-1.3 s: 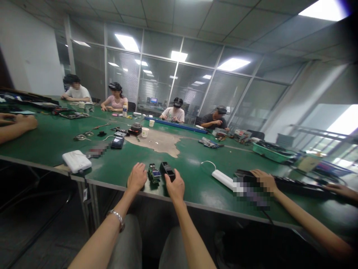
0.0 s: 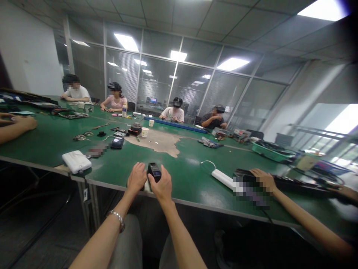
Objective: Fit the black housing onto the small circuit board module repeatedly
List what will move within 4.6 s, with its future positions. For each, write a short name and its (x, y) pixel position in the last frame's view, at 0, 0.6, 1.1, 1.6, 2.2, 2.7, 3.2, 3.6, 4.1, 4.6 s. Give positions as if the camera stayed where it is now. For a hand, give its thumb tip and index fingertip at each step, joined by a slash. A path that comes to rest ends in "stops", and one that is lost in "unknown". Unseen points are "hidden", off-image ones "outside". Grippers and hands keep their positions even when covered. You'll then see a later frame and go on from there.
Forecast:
black plastic housing: (154, 172) (155, 173) (164, 163) (166, 170) (168, 169) (157, 166) (155, 171) (154, 171) (166, 161) (169, 171)
right hand: (151, 175)/(162, 166) (154, 177)/(160, 171) (165, 168)/(169, 163) (167, 174)/(173, 169) (169, 172)/(174, 167) (157, 170)/(163, 164) (153, 177)/(160, 169) (154, 176)/(160, 169) (166, 165)/(172, 159) (169, 174)/(175, 168)

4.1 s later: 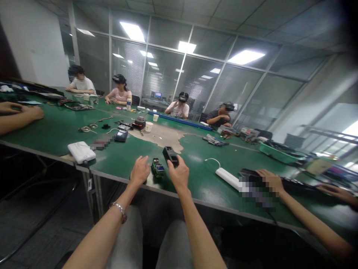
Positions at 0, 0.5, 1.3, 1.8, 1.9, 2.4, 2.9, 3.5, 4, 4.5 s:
black plastic housing: (171, 156) (172, 166) (171, 162) (161, 160) (160, 161) (158, 167) (158, 167) (170, 157) (171, 166) (171, 166)
right hand: (171, 161)/(177, 155) (172, 170)/(179, 164) (173, 167)/(179, 161) (161, 164)/(167, 157) (160, 164)/(166, 157) (157, 172)/(166, 163) (157, 170)/(163, 168) (170, 161)/(174, 157) (172, 168)/(176, 164) (172, 170)/(178, 164)

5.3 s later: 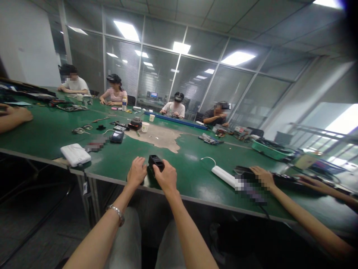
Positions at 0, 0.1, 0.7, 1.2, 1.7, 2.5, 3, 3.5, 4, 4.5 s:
black plastic housing: (156, 163) (156, 165) (156, 166) (165, 154) (168, 163) (168, 165) (159, 161) (155, 165) (156, 167) (156, 164)
right hand: (156, 165)/(161, 161) (156, 168)/(161, 162) (156, 171)/(161, 168) (166, 159)/(170, 155) (169, 167)/(172, 163) (170, 169)/(175, 164) (160, 163)/(164, 160) (156, 169)/(162, 163) (156, 171)/(165, 165) (157, 167)/(160, 165)

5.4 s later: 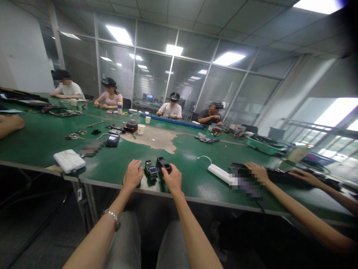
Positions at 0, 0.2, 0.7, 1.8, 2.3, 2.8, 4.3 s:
black plastic housing: (163, 165) (164, 166) (164, 167) (150, 167) (151, 169) (155, 157) (163, 166)
right hand: (165, 168)/(168, 165) (164, 170)/(170, 165) (163, 171)/(173, 164) (151, 171)/(155, 166) (151, 173)/(155, 171) (157, 161)/(160, 159) (165, 170)/(169, 165)

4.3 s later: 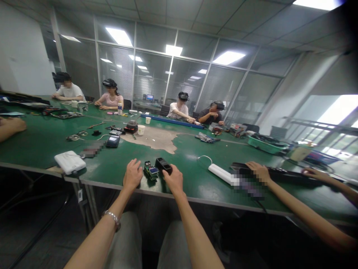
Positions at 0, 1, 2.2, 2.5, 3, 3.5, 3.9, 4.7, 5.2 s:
black plastic housing: (163, 166) (152, 165) (155, 159) (162, 161) (163, 167) (161, 167) (161, 162) (151, 166) (150, 169)
right hand: (165, 170)/(169, 165) (153, 170)/(157, 164) (155, 163)/(159, 161) (163, 164)/(166, 160) (163, 171)/(166, 167) (162, 172)/(168, 165) (164, 165)/(168, 162) (151, 171)/(156, 164) (150, 173)/(156, 168)

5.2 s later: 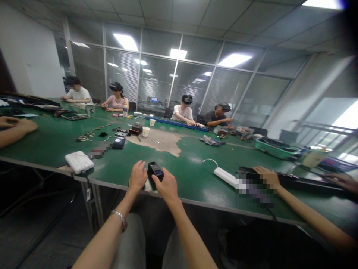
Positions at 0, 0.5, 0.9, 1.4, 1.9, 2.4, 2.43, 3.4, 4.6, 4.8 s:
black plastic housing: (156, 171) (157, 166) (167, 162) (167, 169) (167, 170) (164, 163) (163, 163) (155, 172) (166, 169) (167, 170)
right hand: (155, 175)/(161, 170) (158, 170)/(161, 168) (168, 166)/(171, 163) (167, 173)/(171, 170) (170, 177)/(175, 169) (166, 167)/(170, 161) (165, 166)/(170, 160) (158, 173)/(164, 167) (167, 171)/(173, 166) (167, 173)/(173, 168)

